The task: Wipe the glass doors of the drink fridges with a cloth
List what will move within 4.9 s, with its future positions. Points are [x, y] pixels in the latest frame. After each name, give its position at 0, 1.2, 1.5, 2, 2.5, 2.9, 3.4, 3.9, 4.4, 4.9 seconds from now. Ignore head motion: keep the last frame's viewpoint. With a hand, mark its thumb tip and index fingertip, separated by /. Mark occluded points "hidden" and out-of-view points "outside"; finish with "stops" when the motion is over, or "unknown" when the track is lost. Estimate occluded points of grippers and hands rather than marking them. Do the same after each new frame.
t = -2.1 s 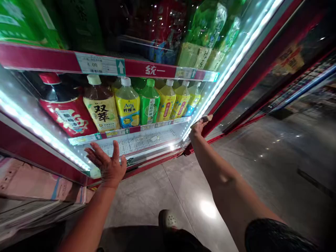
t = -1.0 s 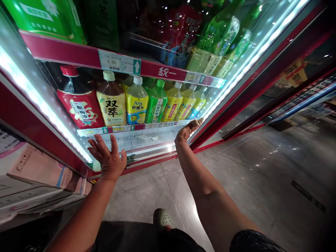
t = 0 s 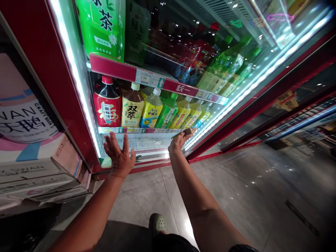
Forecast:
beige cleaning cloth: [187, 132] [166, 133] [159, 134] [149, 134] [137, 133] [126, 133] [118, 127] [102, 115] [98, 124] [90, 127]
left hand: [133, 149]/[125, 134] [116, 150]/[110, 132] [113, 150]/[109, 133] [110, 151]/[109, 133] [109, 151]/[108, 134] [107, 151]/[106, 134] [103, 150]/[91, 132] [83, 145]/[62, 125] [86, 129]/[51, 96] [64, 113]/[66, 80]
right hand: [183, 133]/[192, 131] [161, 135]/[174, 130] [154, 136]/[168, 131] [143, 139]/[152, 129] [133, 141]/[130, 130] [124, 143]/[114, 135] [114, 141]/[103, 132] [99, 135]/[80, 126] [92, 140]/[77, 133] [88, 139]/[71, 136]

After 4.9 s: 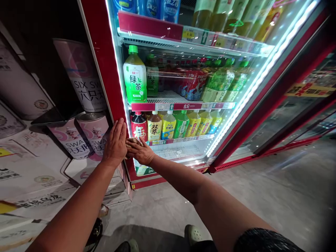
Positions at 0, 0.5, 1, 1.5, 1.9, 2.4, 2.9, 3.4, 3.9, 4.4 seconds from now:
beige cleaning cloth: [132, 144] [145, 143] [155, 138] [166, 136] [176, 135] [187, 134] [194, 136] [201, 137] [208, 135] [213, 133]
left hand: [124, 137]/[126, 121] [132, 144]/[128, 128] [139, 152]/[132, 135] [145, 156]/[145, 141] [149, 157]/[145, 143] [149, 157]/[145, 143] [152, 157]/[145, 142] [154, 156]/[145, 142] [157, 155]/[152, 139] [156, 157]/[152, 141]
right hand: [132, 151]/[123, 151] [147, 148]/[137, 146] [158, 145]/[148, 142] [163, 145]/[158, 136] [169, 143]/[170, 134] [180, 141]/[186, 132] [188, 141]/[195, 132] [196, 139]/[202, 131] [204, 136]/[212, 132] [212, 134]/[219, 130]

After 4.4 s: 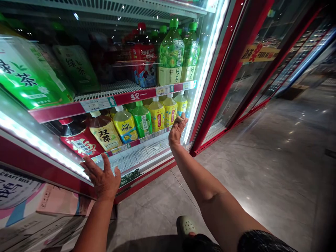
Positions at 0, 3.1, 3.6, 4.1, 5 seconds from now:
beige cleaning cloth: [180, 121] [188, 113] [183, 115] [180, 117] [169, 118]
left hand: [118, 169]/[104, 153] [125, 163]/[115, 147] [124, 164]/[115, 148] [113, 163]/[100, 149] [109, 165]/[90, 152]
right hand: [178, 123]/[185, 116] [185, 113]/[195, 108] [179, 116]/[190, 111] [175, 117]/[186, 113] [165, 122]/[176, 115]

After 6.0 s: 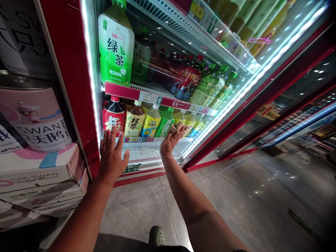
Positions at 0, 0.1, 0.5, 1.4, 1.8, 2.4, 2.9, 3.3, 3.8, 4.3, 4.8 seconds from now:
beige cleaning cloth: [176, 129] [176, 129] [171, 128] [159, 130] [153, 129] [143, 134] [130, 137] [123, 135] [117, 135] [103, 131] [93, 116]
left hand: [128, 149]/[124, 130] [128, 149]/[125, 130] [125, 149]/[121, 130] [121, 148]/[118, 130] [118, 148]/[115, 129] [113, 148]/[111, 129] [108, 146]/[97, 128] [104, 147]/[96, 129] [94, 146]/[84, 127] [92, 144]/[65, 125] [94, 142]/[59, 123]
right hand: [172, 133]/[183, 126] [170, 133]/[181, 126] [166, 135]/[175, 127] [152, 139]/[154, 128] [145, 138]/[145, 128] [136, 143]/[132, 133] [125, 144]/[119, 135] [119, 143]/[112, 134] [110, 146]/[100, 137] [95, 145]/[83, 135] [92, 131]/[75, 118]

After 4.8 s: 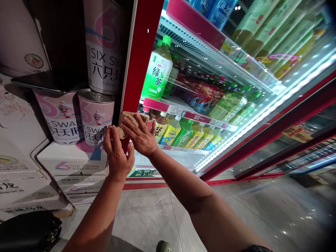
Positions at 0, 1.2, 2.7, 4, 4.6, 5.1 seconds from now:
beige cleaning cloth: [132, 122] [150, 132] [178, 131] [193, 134] [196, 141] [204, 140]
left hand: [133, 144]/[115, 127] [144, 147]/[133, 129] [150, 147]/[134, 121] [149, 149]/[132, 122] [154, 150]/[133, 122] [154, 149]/[135, 122]
right hand: [129, 135]/[120, 123] [149, 140]/[143, 130] [170, 141]/[168, 131] [182, 141]/[184, 131] [188, 143]/[193, 134] [197, 141]/[205, 133]

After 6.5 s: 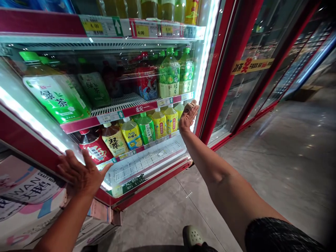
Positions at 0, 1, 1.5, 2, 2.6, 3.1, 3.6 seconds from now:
beige cleaning cloth: [190, 109] [202, 104] [204, 96] [204, 89] [202, 94] [199, 95] [191, 94]
left hand: [113, 161]/[84, 147] [152, 136]/[153, 117] stops
right hand: [186, 112]/[195, 106] [198, 106]/[206, 102] [201, 100]/[208, 95] [200, 95]/[208, 88] [199, 95]/[207, 89] [195, 96]/[204, 95] [189, 98]/[197, 92]

